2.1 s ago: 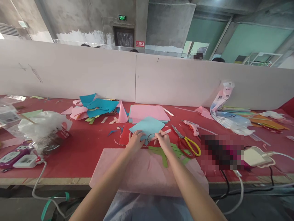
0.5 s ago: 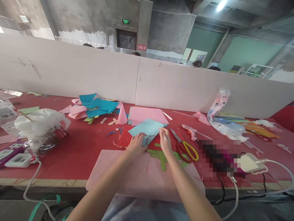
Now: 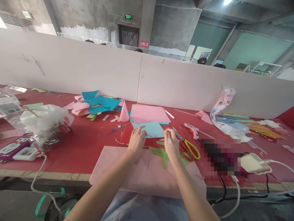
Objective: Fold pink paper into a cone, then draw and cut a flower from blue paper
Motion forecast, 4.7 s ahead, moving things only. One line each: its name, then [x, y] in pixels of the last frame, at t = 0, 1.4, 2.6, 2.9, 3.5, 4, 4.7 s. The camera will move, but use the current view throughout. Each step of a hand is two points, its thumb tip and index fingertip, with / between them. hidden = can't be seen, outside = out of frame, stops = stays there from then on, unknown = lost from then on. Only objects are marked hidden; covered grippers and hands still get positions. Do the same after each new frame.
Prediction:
light blue paper sheet: [149, 130] [158, 134] [162, 139] [163, 142] [164, 144] [165, 144] [167, 143]
pale pink marker pen: [169, 139] [178, 132] [178, 135] [179, 136] [181, 138] [183, 133] [157, 131]
left hand: [142, 139]/[147, 136] [143, 135]/[146, 133] [144, 132]/[143, 123] [141, 129]/[142, 128] [143, 135]/[145, 133] [147, 140]/[146, 136] [143, 139]/[144, 136]
right hand: [166, 132]/[165, 132] [172, 130]/[174, 131] [171, 134]/[174, 133] [172, 135]/[176, 134] [174, 137]/[178, 137] [177, 129]/[180, 132] [154, 127]/[150, 134]

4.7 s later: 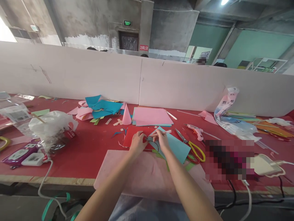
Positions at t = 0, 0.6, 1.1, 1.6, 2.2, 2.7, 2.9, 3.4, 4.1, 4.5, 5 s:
left hand: [146, 141]/[147, 138] [145, 137]/[148, 136] [138, 136]/[148, 135] stops
right hand: [157, 130]/[153, 136] [152, 131]/[155, 137] stops

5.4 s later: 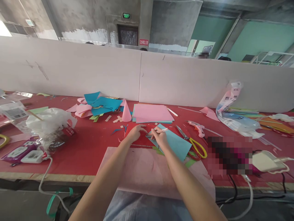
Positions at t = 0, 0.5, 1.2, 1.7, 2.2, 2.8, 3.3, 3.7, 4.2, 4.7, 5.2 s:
light blue paper sheet: [171, 143] [171, 143] [171, 143] [171, 143] [171, 143] [171, 143] [171, 143] [169, 144] [168, 140] [168, 136] [167, 136]
pale pink marker pen: [159, 132] [161, 132] [160, 132] [161, 132] [162, 131] [161, 132] [163, 131] [169, 129] [171, 155] [176, 152] [176, 154]
left hand: [137, 134]/[147, 133] [137, 134]/[147, 133] [137, 134]/[147, 133] [137, 134]/[147, 133] [137, 134]/[147, 133] [137, 134]/[147, 133] [137, 134]/[147, 133] [149, 139]/[152, 129] [151, 141]/[153, 134] [150, 141]/[152, 135] [146, 132]/[150, 132]
right hand: [152, 129]/[154, 134] [153, 129]/[155, 134] [153, 130]/[155, 135] [154, 131]/[156, 135] [155, 130]/[157, 134] [155, 131]/[156, 135] [156, 130]/[157, 134] [166, 122]/[162, 124] [166, 158]/[164, 146] [179, 153]/[170, 149] [177, 152]/[171, 149]

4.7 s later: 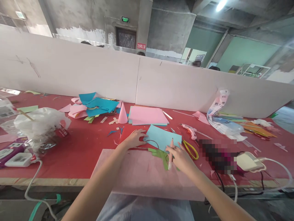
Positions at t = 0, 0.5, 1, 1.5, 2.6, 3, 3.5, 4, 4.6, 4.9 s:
pale pink marker pen: [171, 154] [171, 156] [171, 160] [162, 130] [156, 133] stops
left hand: [146, 143]/[148, 137] [142, 134]/[146, 134] [142, 137]/[145, 137] [141, 137]/[145, 137] [139, 136]/[144, 137] stops
right hand: [173, 154]/[165, 151] [172, 154]/[166, 151] [172, 159]/[165, 154] [156, 126]/[152, 134] [149, 132]/[152, 137] stops

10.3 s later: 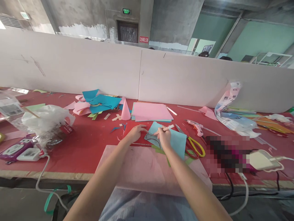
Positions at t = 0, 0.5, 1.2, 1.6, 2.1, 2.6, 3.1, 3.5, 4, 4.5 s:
light blue paper sheet: [166, 140] [166, 140] [166, 140] [166, 140] [166, 137] [165, 135] [162, 135] stops
pale pink marker pen: [164, 130] [164, 131] [165, 131] [165, 130] [174, 150] [179, 151] [180, 147] [168, 132] [164, 133] [163, 134]
left hand: [138, 134]/[148, 133] [138, 133]/[148, 133] [137, 134]/[148, 133] [138, 134]/[148, 133] [138, 133]/[148, 133] [141, 130]/[149, 128] [145, 135]/[147, 134] stops
right hand: [160, 129]/[161, 134] [157, 129]/[159, 134] [159, 130]/[160, 135] [159, 131]/[160, 135] [167, 151]/[166, 146] [176, 148]/[169, 146] [173, 144]/[174, 142] [165, 125]/[157, 130] [156, 131]/[159, 136] [155, 132]/[158, 137]

